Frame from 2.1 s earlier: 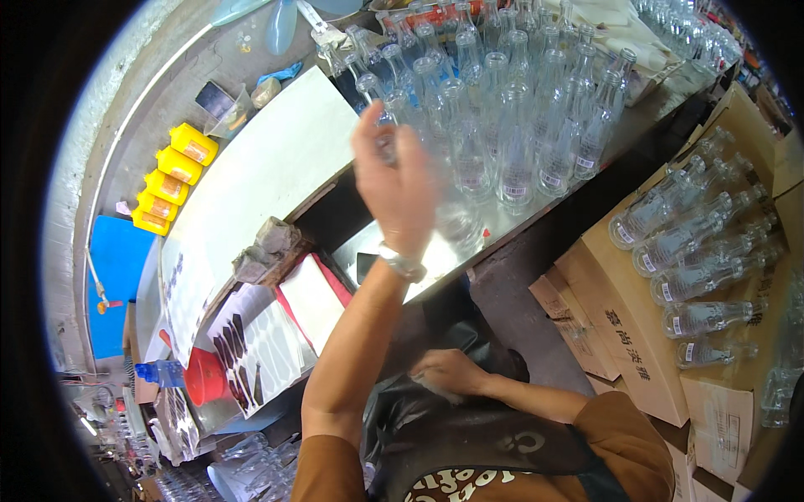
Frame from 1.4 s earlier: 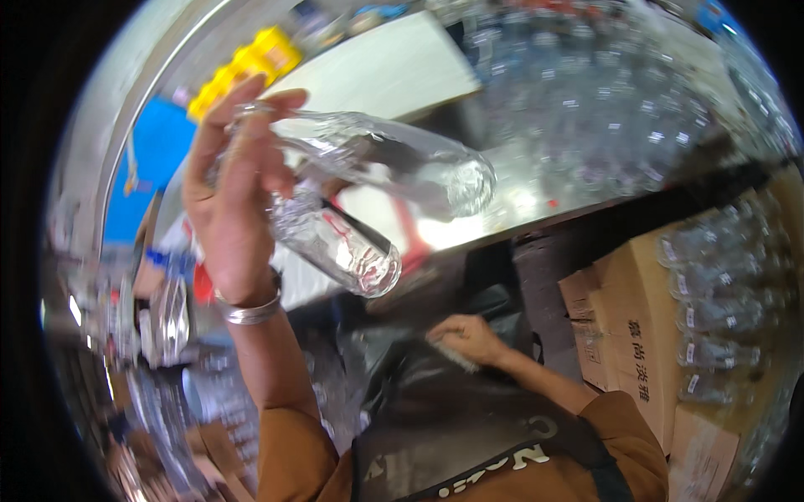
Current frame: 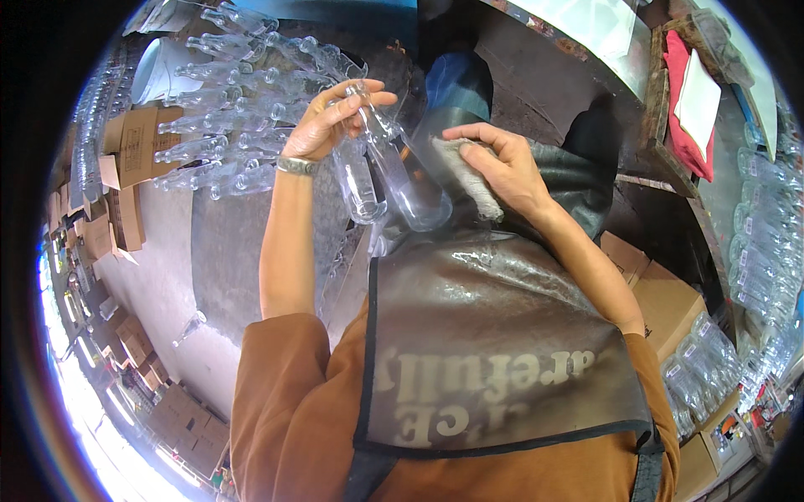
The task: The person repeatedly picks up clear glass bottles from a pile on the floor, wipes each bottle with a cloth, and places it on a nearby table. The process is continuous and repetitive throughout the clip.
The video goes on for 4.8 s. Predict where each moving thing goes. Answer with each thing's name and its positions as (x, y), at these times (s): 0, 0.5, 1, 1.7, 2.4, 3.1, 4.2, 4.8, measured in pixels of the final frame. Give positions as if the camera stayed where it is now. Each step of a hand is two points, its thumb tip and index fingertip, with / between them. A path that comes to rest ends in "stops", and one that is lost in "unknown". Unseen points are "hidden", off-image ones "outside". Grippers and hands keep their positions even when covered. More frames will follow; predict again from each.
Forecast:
grey wiping cloth: (470, 178) (414, 165) (420, 157) (414, 159) (475, 135) (478, 151) (440, 153) (439, 154)
clear glass bottle: (404, 172) (406, 178) (407, 179) (407, 178) (316, 162) (307, 158) (298, 160) (298, 160)
clear glass bottle: (358, 176) (361, 174) (362, 174) (362, 173) (279, 220) (306, 216) (435, 187) (433, 184)
left hand: (357, 94)/(375, 83) (366, 97)/(384, 83) (363, 97)/(382, 85) (368, 95)/(386, 85) (270, 155)/(266, 140) (287, 161)/(270, 154) (378, 40)/(402, 71) (382, 41)/(399, 71)
right hand: (462, 149)/(443, 138) (420, 165)/(403, 145) (425, 156)/(412, 138) (423, 163)/(407, 143) (485, 111)/(469, 99) (486, 126)/(471, 115) (459, 181)/(444, 162) (461, 181)/(439, 164)

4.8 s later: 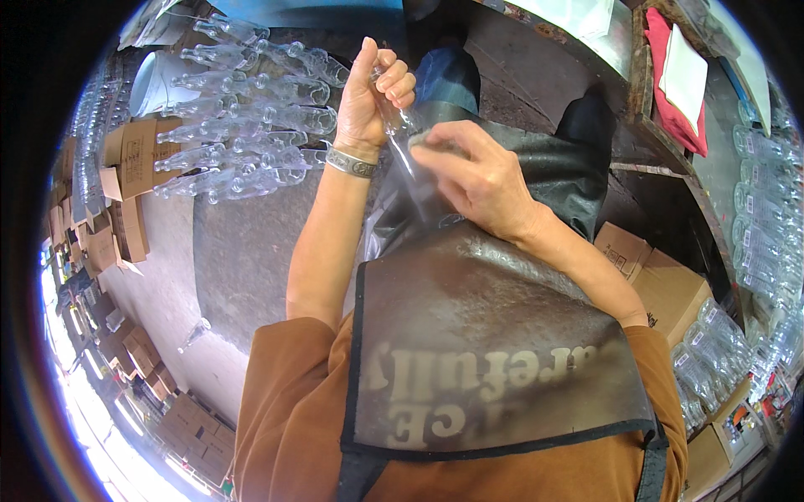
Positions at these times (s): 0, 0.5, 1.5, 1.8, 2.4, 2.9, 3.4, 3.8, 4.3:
grey wiping cloth: (421, 143) (486, 156) (514, 166) (542, 196) (574, 226) (637, 251) (576, 147) (544, 189) (518, 181)
clear glass bottle: (417, 173) (289, 222) (256, 223) stops
clear glass bottle: hidden hidden hidden (799, 194) (773, 206) (640, 209) (537, 197) (497, 188) (475, 183)
left hand: (360, 39)/(378, 67) (189, 192)/(210, 202) (176, 173)/(175, 165) (730, 70)/(734, 58) unknown
right hand: (445, 169)/(421, 152) (499, 131)/(475, 123) (524, 141)/(506, 126) (555, 173)/(539, 155) (585, 209)/(576, 192) (648, 240)/(650, 224) (582, 185)/(583, 161) (556, 170)/(544, 140) (541, 162)/(523, 131)

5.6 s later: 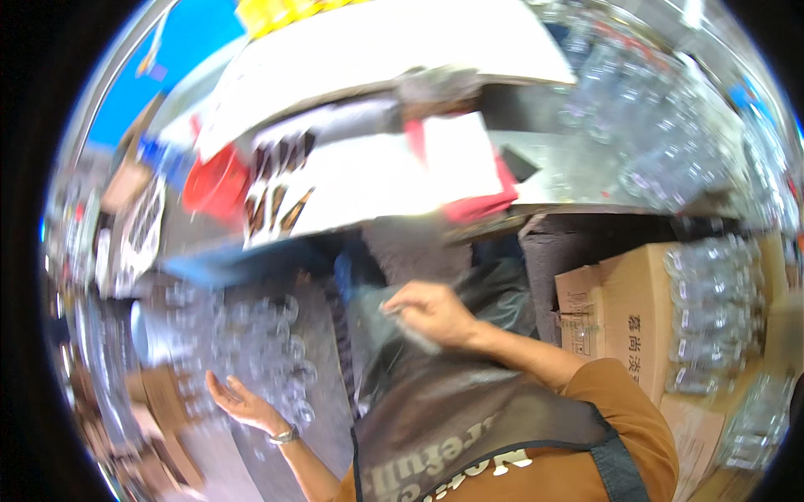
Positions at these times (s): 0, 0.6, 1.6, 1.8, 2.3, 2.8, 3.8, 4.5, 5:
grey wiping cloth: (412, 331) (479, 323) (405, 336) (346, 348) (356, 353) (354, 353) (392, 346) (416, 344) (466, 337)
clear glass bottle: hidden (578, 92) (372, 356) (366, 362) (365, 365) (365, 367) (308, 415) hidden hidden
left hand: (231, 377)/(213, 372) (601, 65)/(582, 45) (293, 293)/(325, 277) (287, 302)/(318, 285) (286, 309)/(314, 292) (286, 309)/(315, 293) (286, 415)/(283, 414) (254, 396)/(236, 394) (666, 162)/(663, 125)
right hand: (408, 312)/(389, 308) (477, 302)/(463, 296) (403, 315)/(385, 309) (366, 347)/(340, 345) (366, 348)/(343, 343) (364, 352)/(342, 342) (389, 324)/(371, 331) (408, 324)/(391, 325) (465, 326)/(450, 323)

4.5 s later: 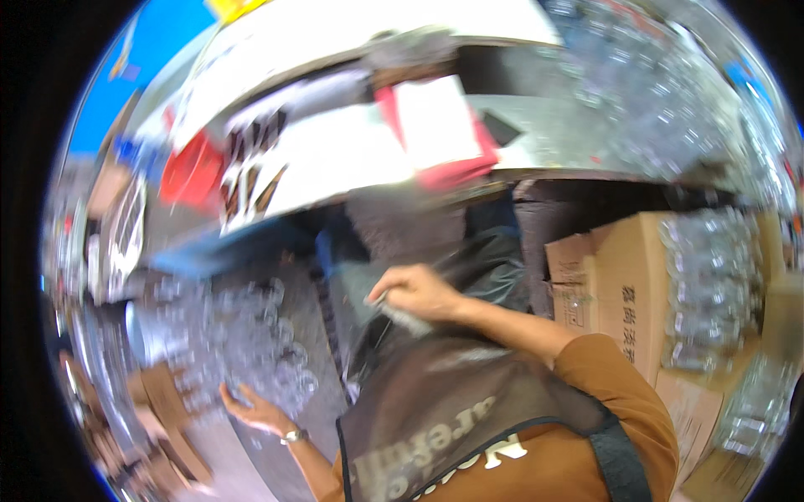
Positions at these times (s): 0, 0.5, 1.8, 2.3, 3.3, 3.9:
grey wiping cloth: (402, 319) (454, 309) (343, 306) (368, 321) (359, 345) (375, 335)
clear glass bottle: hidden hidden (369, 335) (366, 337) (323, 396) (284, 443)
left hand: (243, 382)/(225, 381) (666, 132)/(664, 94) (291, 271)/(323, 247) (288, 276)/(319, 252) (244, 382)/(254, 358) (267, 449)/(269, 452)
right hand: (392, 298)/(375, 300) (453, 298)/(438, 295) (372, 325)/(349, 317) (373, 311)/(352, 305) (357, 326)/(337, 326) (371, 314)/(352, 315)

